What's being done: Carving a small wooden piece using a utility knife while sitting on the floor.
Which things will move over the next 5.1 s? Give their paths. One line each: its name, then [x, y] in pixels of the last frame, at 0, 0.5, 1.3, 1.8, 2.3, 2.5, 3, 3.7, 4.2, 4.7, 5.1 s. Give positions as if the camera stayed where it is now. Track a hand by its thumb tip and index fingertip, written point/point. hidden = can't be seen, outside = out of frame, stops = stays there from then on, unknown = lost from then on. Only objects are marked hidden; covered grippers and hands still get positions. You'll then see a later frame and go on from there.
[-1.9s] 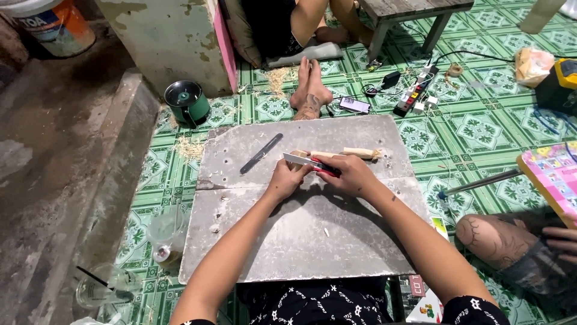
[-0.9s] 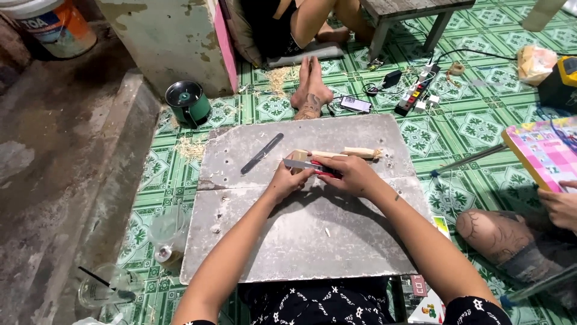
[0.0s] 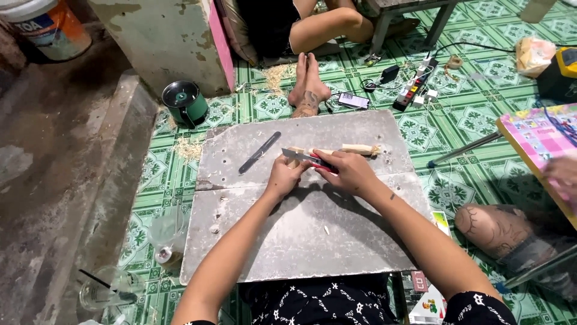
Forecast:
red and black utility knife: [310, 160] [313, 158] [311, 163] [311, 159] [318, 149] [319, 148] [319, 148] [320, 149] [313, 161] [310, 165] [310, 165]
left hand: [312, 159]/[301, 164] [312, 162]/[303, 155] [313, 162]/[309, 157] [316, 157]/[303, 164] [301, 153]/[298, 151] [307, 160]/[300, 150] [288, 158]/[289, 136] [300, 166]/[289, 143] [299, 162]/[303, 152] [314, 169]/[308, 155] [314, 164]/[305, 159]
right hand: [318, 170]/[314, 153] [318, 170]/[315, 151] [316, 173]/[310, 156] [319, 170]/[316, 153] [322, 161]/[320, 143] [322, 160]/[321, 142] [323, 161]/[321, 144] [323, 161]/[322, 144] [318, 172]/[314, 154] [316, 176]/[307, 157] [316, 177]/[309, 159]

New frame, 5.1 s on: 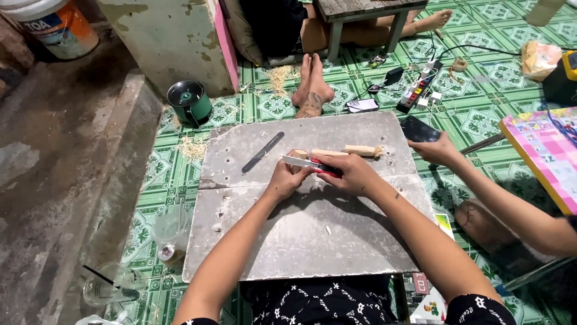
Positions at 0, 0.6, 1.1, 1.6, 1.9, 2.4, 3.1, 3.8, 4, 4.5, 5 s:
red and black utility knife: [312, 165] [312, 162] [312, 160] [317, 154] [312, 166] [311, 165] [311, 160] [318, 153] [310, 164] [309, 164] [310, 159]
right hand: [318, 177]/[311, 159] [319, 173]/[314, 155] [319, 171]/[316, 154] [322, 166]/[320, 148] [317, 176]/[311, 157] [318, 175]/[311, 156] [318, 171]/[315, 153] [322, 166]/[321, 148] [317, 175]/[311, 156] [315, 176]/[309, 158] [316, 171]/[313, 153]

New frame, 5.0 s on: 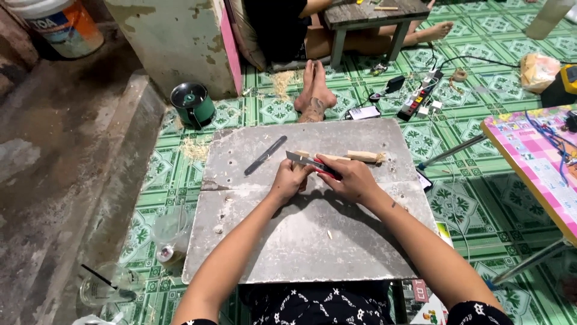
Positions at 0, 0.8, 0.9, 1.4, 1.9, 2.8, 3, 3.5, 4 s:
left hand: [315, 164]/[308, 170] [313, 165]/[305, 157] [314, 166]/[307, 160] [317, 169]/[311, 170] [314, 166]/[305, 172] [320, 174]/[315, 154] [316, 169]/[313, 158] stops

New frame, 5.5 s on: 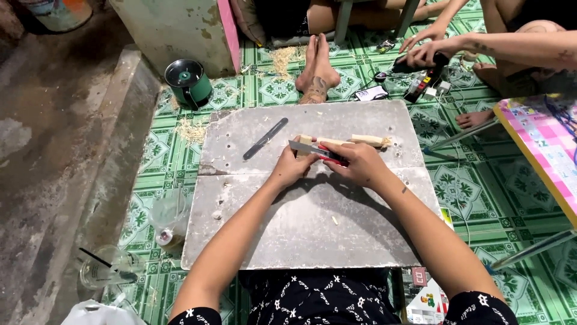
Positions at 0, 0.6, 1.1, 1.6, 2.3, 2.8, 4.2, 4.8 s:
red and black utility knife: [318, 152] [322, 140] [318, 151] [323, 139] [319, 152] [317, 149] [321, 138] [318, 150]
left hand: [318, 154]/[316, 140] [318, 144]/[304, 150] [323, 153]/[315, 146] [313, 138]/[299, 148] [323, 154]/[313, 145] [321, 149]/[304, 153] [319, 150]/[303, 149] [318, 148]/[307, 149]
right hand: [324, 163]/[320, 144] [329, 153]/[328, 135] [325, 163]/[320, 144] [328, 153]/[327, 135] [324, 163]/[320, 144] [325, 161]/[322, 144] [327, 152]/[326, 134] [325, 161]/[324, 143]

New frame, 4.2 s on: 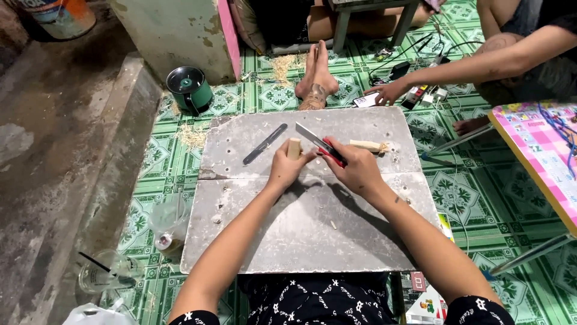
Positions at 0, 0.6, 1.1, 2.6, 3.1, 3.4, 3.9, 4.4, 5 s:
red and black utility knife: [320, 144] [318, 155] [325, 143] [333, 134] [332, 135] [337, 137] [336, 137] [325, 147] [320, 159]
short wooden block: [294, 151] [302, 152] [300, 152] [315, 178] [315, 178] [317, 177] [319, 176] [299, 164] [305, 157]
right hand: [325, 157]/[325, 139] [324, 166]/[322, 148] [327, 156]/[328, 137] [340, 148]/[340, 137] [338, 151]/[339, 140] [340, 150]/[342, 137] [339, 152]/[342, 136] [329, 159]/[329, 146] [324, 169]/[322, 152]

